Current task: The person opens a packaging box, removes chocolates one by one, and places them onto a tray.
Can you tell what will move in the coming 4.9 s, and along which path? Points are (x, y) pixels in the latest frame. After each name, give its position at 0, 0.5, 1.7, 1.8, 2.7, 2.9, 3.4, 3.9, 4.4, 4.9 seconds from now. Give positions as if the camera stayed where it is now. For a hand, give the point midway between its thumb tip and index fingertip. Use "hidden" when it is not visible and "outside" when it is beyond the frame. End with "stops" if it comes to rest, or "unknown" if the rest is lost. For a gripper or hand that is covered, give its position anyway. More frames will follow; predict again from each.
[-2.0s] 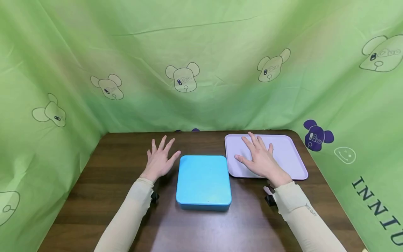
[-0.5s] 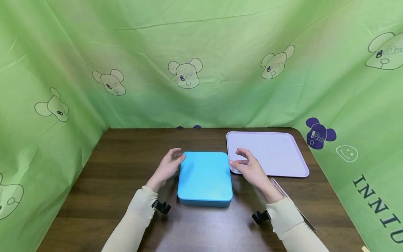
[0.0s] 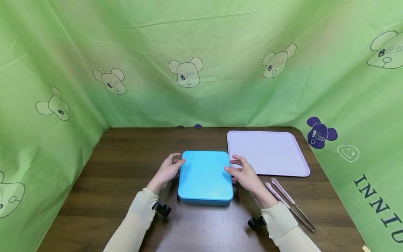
left hand: (194, 157) (193, 160) (193, 169) stops
right hand: (239, 161) (239, 165) (240, 170) stops

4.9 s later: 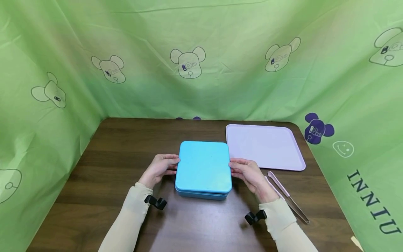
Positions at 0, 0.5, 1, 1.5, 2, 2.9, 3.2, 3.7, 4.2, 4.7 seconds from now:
blue square tin lid: (204, 166) (203, 165) (203, 163) (204, 160) (207, 160) (207, 160) (207, 159) (207, 158) (207, 156) (208, 152)
left hand: (191, 159) (190, 157) (189, 154) (189, 154) (191, 157) (191, 155) (192, 155) (192, 153) stops

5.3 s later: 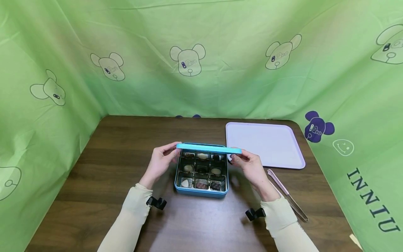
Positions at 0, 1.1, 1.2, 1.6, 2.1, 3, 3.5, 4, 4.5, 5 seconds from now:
blue square tin lid: (208, 148) (207, 146) (207, 146) (206, 146) (206, 147) (204, 149) (203, 150) (203, 150) (199, 150) (185, 144)
left hand: (191, 147) (190, 145) (190, 145) (190, 146) (190, 146) (190, 146) (189, 146) (188, 145) (184, 144) (169, 140)
right hand: (242, 155) (243, 152) (243, 152) (243, 151) (242, 151) (241, 152) (240, 152) (240, 151) (237, 150) (223, 145)

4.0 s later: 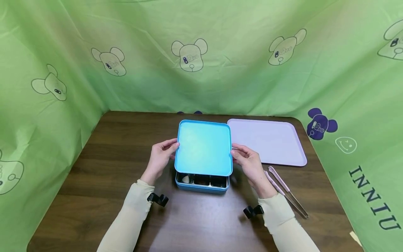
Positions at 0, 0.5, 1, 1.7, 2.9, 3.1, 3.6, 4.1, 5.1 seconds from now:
blue square tin lid: (204, 147) (200, 146) (186, 141) (162, 138) (134, 150) (134, 152) (139, 156) (143, 158) (146, 160)
left hand: (189, 142) (186, 140) (170, 136) (146, 134) (121, 146) (122, 147) (126, 152) (132, 154) (135, 156)
right hand: (242, 148) (238, 147) (225, 142) (202, 137) (170, 149) (170, 152) (169, 155) stops

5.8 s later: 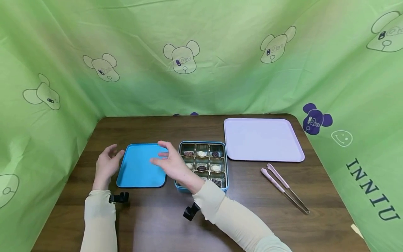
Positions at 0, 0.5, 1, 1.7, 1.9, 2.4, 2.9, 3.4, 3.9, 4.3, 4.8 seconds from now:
left hand: (130, 147) (137, 134) (150, 134) (165, 145) (168, 147) (181, 154) (184, 157) (186, 157) (188, 157) stops
right hand: (165, 149) (184, 132) (206, 128) (236, 134) (240, 137) (251, 146) (260, 153) (271, 155) (281, 161) (288, 167) (287, 175)

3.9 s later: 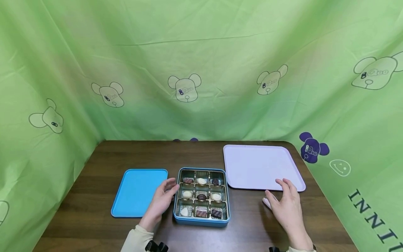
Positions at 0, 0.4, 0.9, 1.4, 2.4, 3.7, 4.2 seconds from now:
metal tongs with pink tips: (286, 221) (286, 221) (286, 221) (287, 215) (285, 215) (230, 172) (212, 174)
right hand: (283, 186) (290, 193) (289, 203) (286, 205) (290, 210) (233, 165) (213, 170)

